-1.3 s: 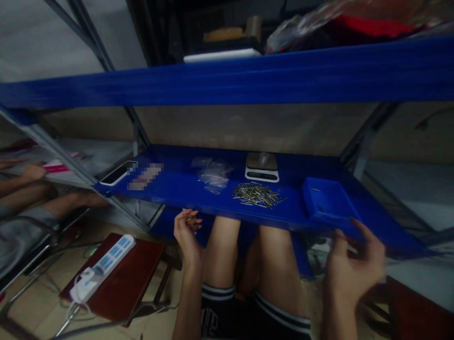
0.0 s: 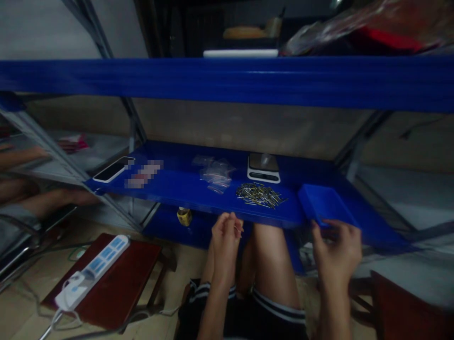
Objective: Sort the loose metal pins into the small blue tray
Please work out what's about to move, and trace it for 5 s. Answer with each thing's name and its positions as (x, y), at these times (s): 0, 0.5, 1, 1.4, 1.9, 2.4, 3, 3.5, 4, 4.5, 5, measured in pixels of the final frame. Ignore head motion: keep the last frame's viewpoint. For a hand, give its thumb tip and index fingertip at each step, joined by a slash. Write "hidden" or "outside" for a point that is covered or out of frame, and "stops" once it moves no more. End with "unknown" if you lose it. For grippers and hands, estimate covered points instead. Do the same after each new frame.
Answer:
small blue plastic tray: (326, 208) (239, 203) (218, 212) (240, 219) (226, 217) (231, 218) (240, 222) (236, 222) (215, 216) (222, 217) (222, 218)
thin metal pin: hidden hidden hidden hidden (264, 206) (269, 212) (279, 210) (255, 209) (225, 224) (229, 224) (230, 225)
left hand: (234, 211)/(238, 226) (220, 207)/(230, 198) (205, 209)/(215, 202) (221, 210)/(233, 208) (209, 208)/(222, 206) (214, 209)/(226, 208) (223, 210)/(235, 209) (222, 211)/(233, 206) (201, 211)/(212, 205) (207, 210)/(217, 205) (208, 209)/(219, 204)
right hand: (316, 222)/(322, 222) (253, 230)/(258, 230) (293, 218)/(293, 218) (275, 210)/(276, 209) (262, 211)/(263, 203) (268, 210)/(265, 212) (280, 209)/(276, 211) (259, 215)/(255, 210) (253, 207)/(252, 202) stops

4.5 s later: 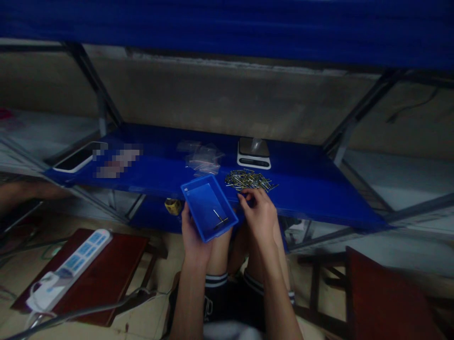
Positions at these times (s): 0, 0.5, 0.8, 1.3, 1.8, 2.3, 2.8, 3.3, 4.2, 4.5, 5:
small blue plastic tray: (209, 207) (209, 208) (212, 207) (211, 208) (217, 209) (208, 208) (213, 208) (218, 209) stops
thin metal pin: hidden hidden (242, 192) (239, 194) (223, 204) (217, 216) hidden hidden hidden hidden hidden
thin metal pin: hidden hidden hidden hidden hidden hidden (260, 193) (263, 195) (228, 217) hidden hidden
left hand: (192, 200)/(204, 195) (193, 200)/(205, 193) (194, 200)/(204, 196) (195, 200)/(207, 195) (201, 200)/(214, 198) (193, 203)/(204, 194) (196, 202)/(207, 195) (200, 203)/(209, 200) (204, 201)/(216, 201) (203, 201)/(212, 198) (204, 201)/(213, 198)
right hand: (241, 193)/(241, 192) (243, 194)/(243, 191) (244, 194)/(242, 190) (243, 194)/(244, 197) (231, 205)/(229, 207) (264, 195)/(266, 194) (264, 195)/(263, 198) (268, 196)/(267, 199) (234, 216)/(234, 213) (266, 195)/(268, 196) (268, 194)/(266, 198)

